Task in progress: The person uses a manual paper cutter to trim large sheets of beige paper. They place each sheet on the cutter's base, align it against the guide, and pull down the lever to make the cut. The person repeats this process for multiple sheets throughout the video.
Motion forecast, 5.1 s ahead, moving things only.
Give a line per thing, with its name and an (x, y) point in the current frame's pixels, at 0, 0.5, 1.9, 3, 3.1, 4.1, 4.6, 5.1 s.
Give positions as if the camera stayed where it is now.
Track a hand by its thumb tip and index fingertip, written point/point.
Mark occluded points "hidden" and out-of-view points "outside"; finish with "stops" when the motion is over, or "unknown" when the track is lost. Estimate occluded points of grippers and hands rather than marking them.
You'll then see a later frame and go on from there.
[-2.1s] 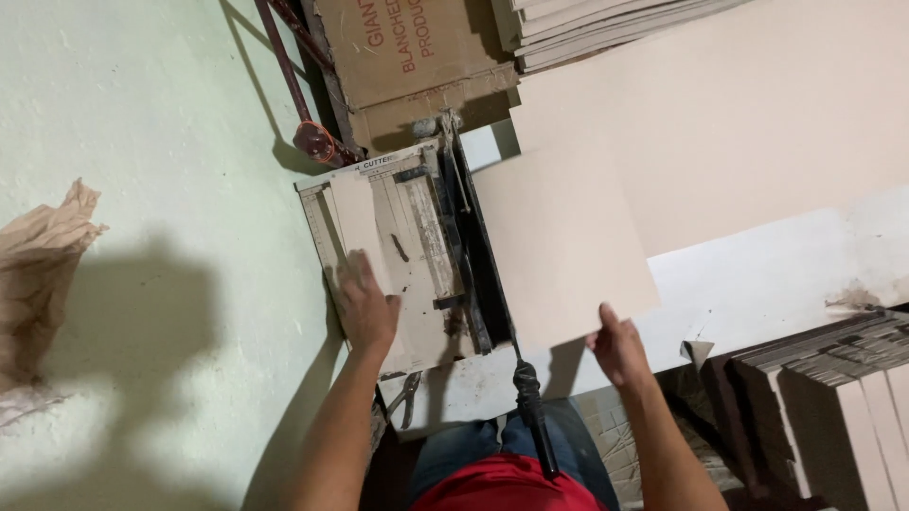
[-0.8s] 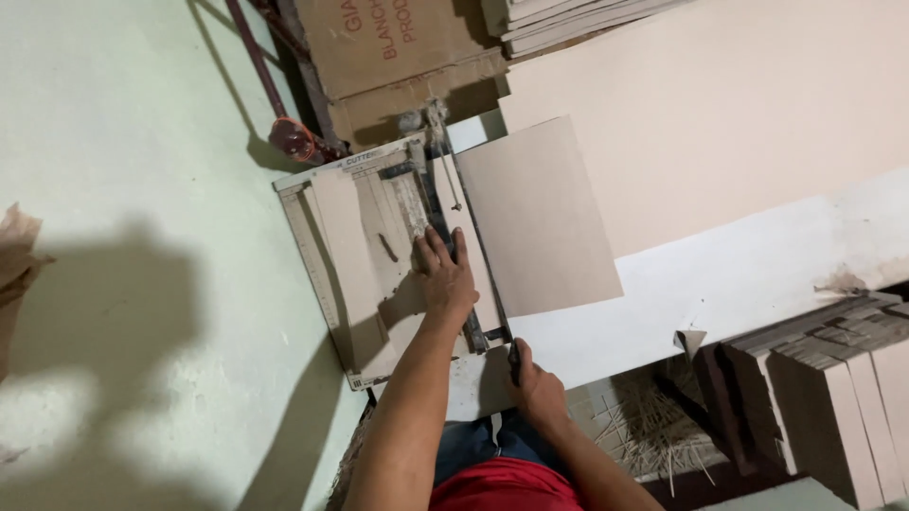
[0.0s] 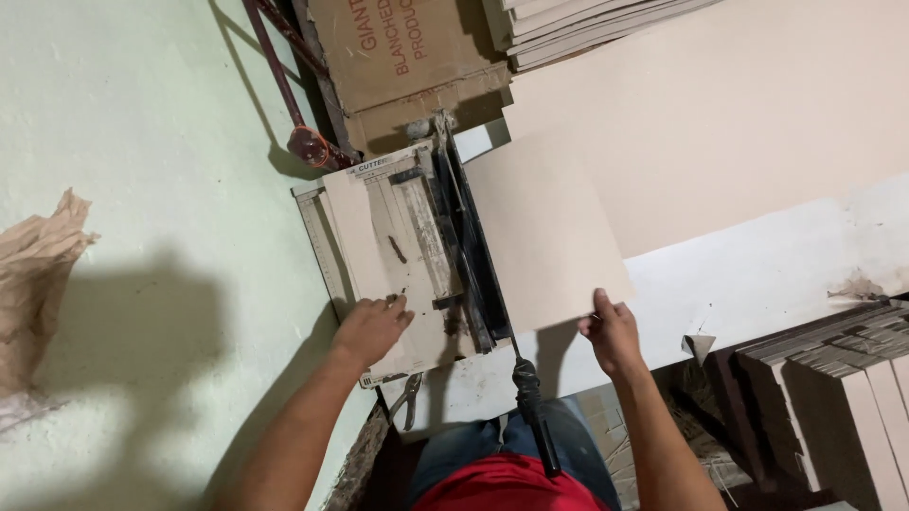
short beige paper sheet: (547, 230) (522, 230) (525, 223) (509, 233) (512, 235) (516, 230) (501, 245) (496, 236)
beige paper strip: hidden hidden hidden hidden hidden (420, 252) (360, 243) hidden
left hand: (386, 329)/(401, 316) (469, 285)/(455, 238) (473, 334)/(468, 339) (485, 296)/(461, 252) (484, 298)/(459, 255) (443, 337)/(442, 340) (420, 326)/(425, 301) (481, 296)/(461, 242)
right hand: (596, 294)/(594, 306) (565, 303)/(557, 314) (578, 306)/(599, 276) (558, 326)/(563, 292) (534, 362)/(550, 315) (559, 302)/(573, 272) (547, 306)/(551, 284) (546, 318)/(549, 289)

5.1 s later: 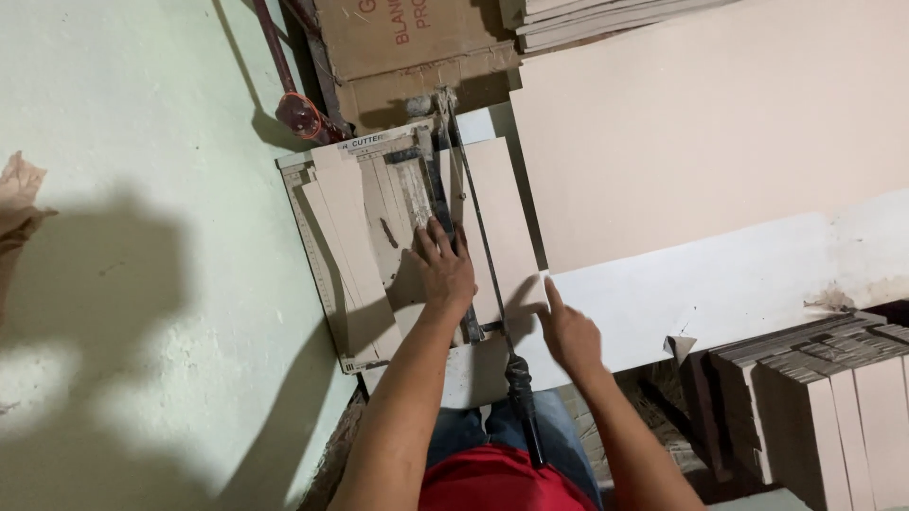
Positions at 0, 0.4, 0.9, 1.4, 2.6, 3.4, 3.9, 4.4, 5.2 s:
short beige paper sheet: (493, 230) (506, 233) (506, 233) (502, 231) (482, 232) (499, 233) (493, 225) (500, 232) (465, 221)
beige paper strip: hidden (469, 239) (461, 228) (331, 244) hidden hidden hidden hidden hidden
beige paper strip: hidden hidden hidden hidden hidden (471, 238) (350, 237) (353, 224) hidden
left hand: (473, 290)/(456, 234) (464, 290)/(459, 226) (477, 308)/(468, 307) (384, 316)/(392, 311) (472, 292)/(458, 232) (482, 293)/(481, 238) (406, 328)/(407, 326) (384, 308)/(391, 294) (480, 290)/(461, 234)
right hand: (540, 318)/(544, 288) (503, 389)/(518, 344) (525, 360)/(523, 341) (509, 309)/(543, 272) (525, 296)/(520, 269) (500, 408)/(527, 349) (502, 301)/(531, 283) (517, 303)/(521, 284) (500, 287)/(487, 271)

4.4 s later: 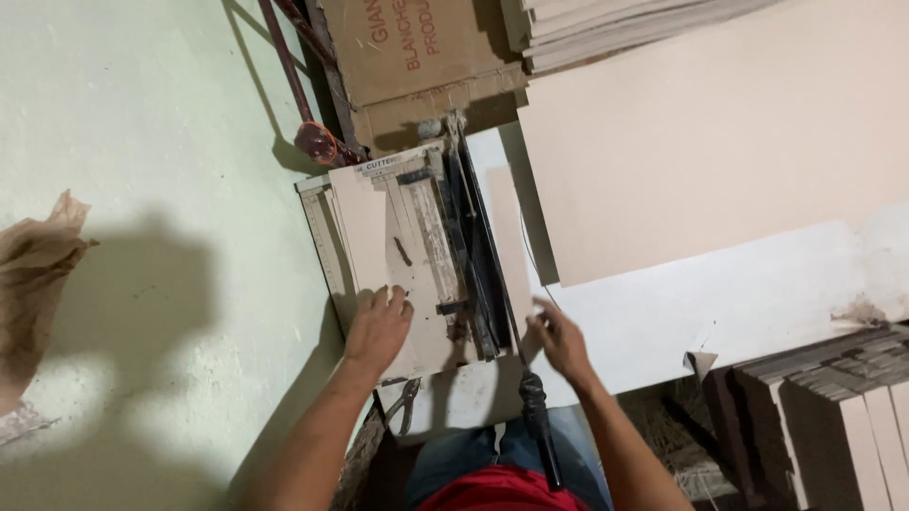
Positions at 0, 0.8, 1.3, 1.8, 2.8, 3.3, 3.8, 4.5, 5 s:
short beige paper sheet: (510, 246) (475, 236) (481, 244) (482, 242) (346, 304) (366, 241) hidden hidden hidden
long beige paper sheet: (724, 149) (724, 149) (724, 149) (724, 149) (724, 149) (724, 149) (724, 149) (763, 209) (724, 199)
left hand: (397, 322)/(404, 308) (491, 303)/(471, 249) (489, 307)/(470, 242) (488, 305)/(482, 245) (306, 297)/(298, 281) (410, 298)/(347, 275) (402, 321)/(345, 298) (462, 338)/(436, 304) (479, 319)/(461, 280)
right hand: (529, 316)/(532, 297) (511, 300)/(498, 284) (506, 406)/(533, 358) (509, 412)/(537, 357) (562, 430)/(565, 374) (650, 470)/(662, 452) (639, 278)/(647, 288) (621, 311)/(614, 333) (577, 308)/(570, 323)

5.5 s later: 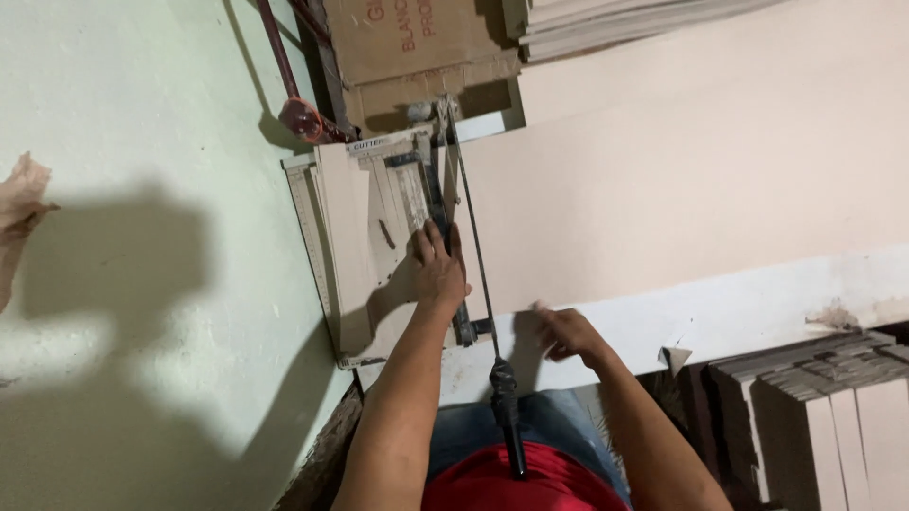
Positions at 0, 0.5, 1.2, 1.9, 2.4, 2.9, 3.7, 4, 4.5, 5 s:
paper cutter blade lever with black handle: (501, 369) (499, 350) (500, 374) stops
long beige paper sheet: (682, 196) (690, 201) (683, 210) (688, 219) (685, 211) (684, 208) (693, 216) (698, 215) (680, 213) (690, 216)
beige paper strip: hidden (464, 233) (424, 267) (344, 239) hidden hidden hidden hidden hidden hidden
beige paper strip: hidden hidden hidden hidden hidden hidden (442, 256) (353, 231) (347, 230) hidden
left hand: (465, 288)/(449, 231) (464, 291)/(451, 228) (447, 361)/(442, 360) (361, 289)/(315, 252) (456, 284)/(437, 230) (461, 296)/(450, 233) (450, 344)/(446, 344) (362, 325)/(365, 320) (369, 265)/(326, 230) (461, 301)/(451, 240)
right hand: (537, 305)/(534, 333) (498, 390)/(505, 345) (491, 331)/(490, 306) (595, 314)/(595, 324) (555, 302)/(544, 315) (474, 409)/(500, 353) (574, 319)/(582, 323) (610, 304)/(608, 317) (565, 305)/(557, 313) (517, 340)/(529, 327)

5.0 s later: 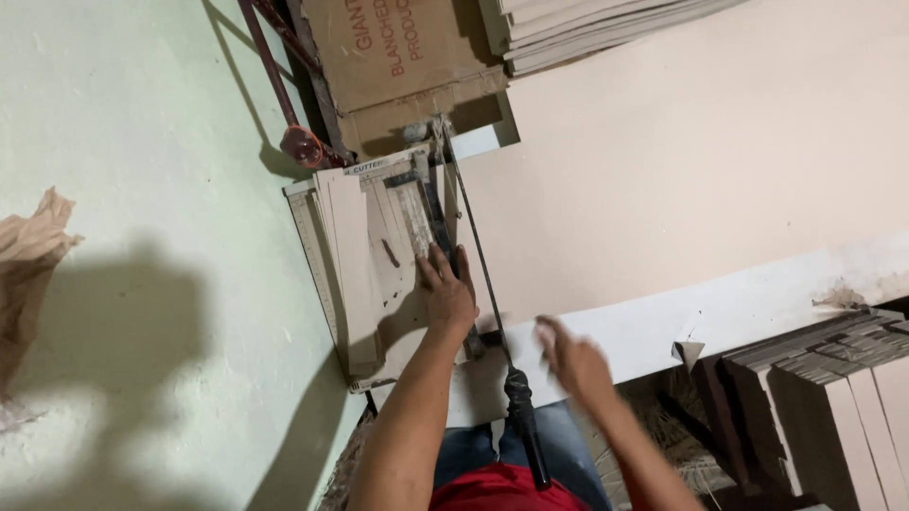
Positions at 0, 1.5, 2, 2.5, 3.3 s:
long beige paper sheet: (689, 199) (698, 200) (667, 197) (669, 195) (697, 184)
beige paper strip: hidden (333, 262) (347, 245) hidden hidden
left hand: (470, 306)/(455, 246) (382, 343)/(380, 339) (370, 292)/(330, 255) (473, 306)/(457, 248) (483, 303)/(491, 278)
right hand: (530, 338)/(541, 325) (607, 289)/(608, 303) (565, 300)/(563, 312) (544, 314)/(549, 332) (506, 401)/(528, 346)

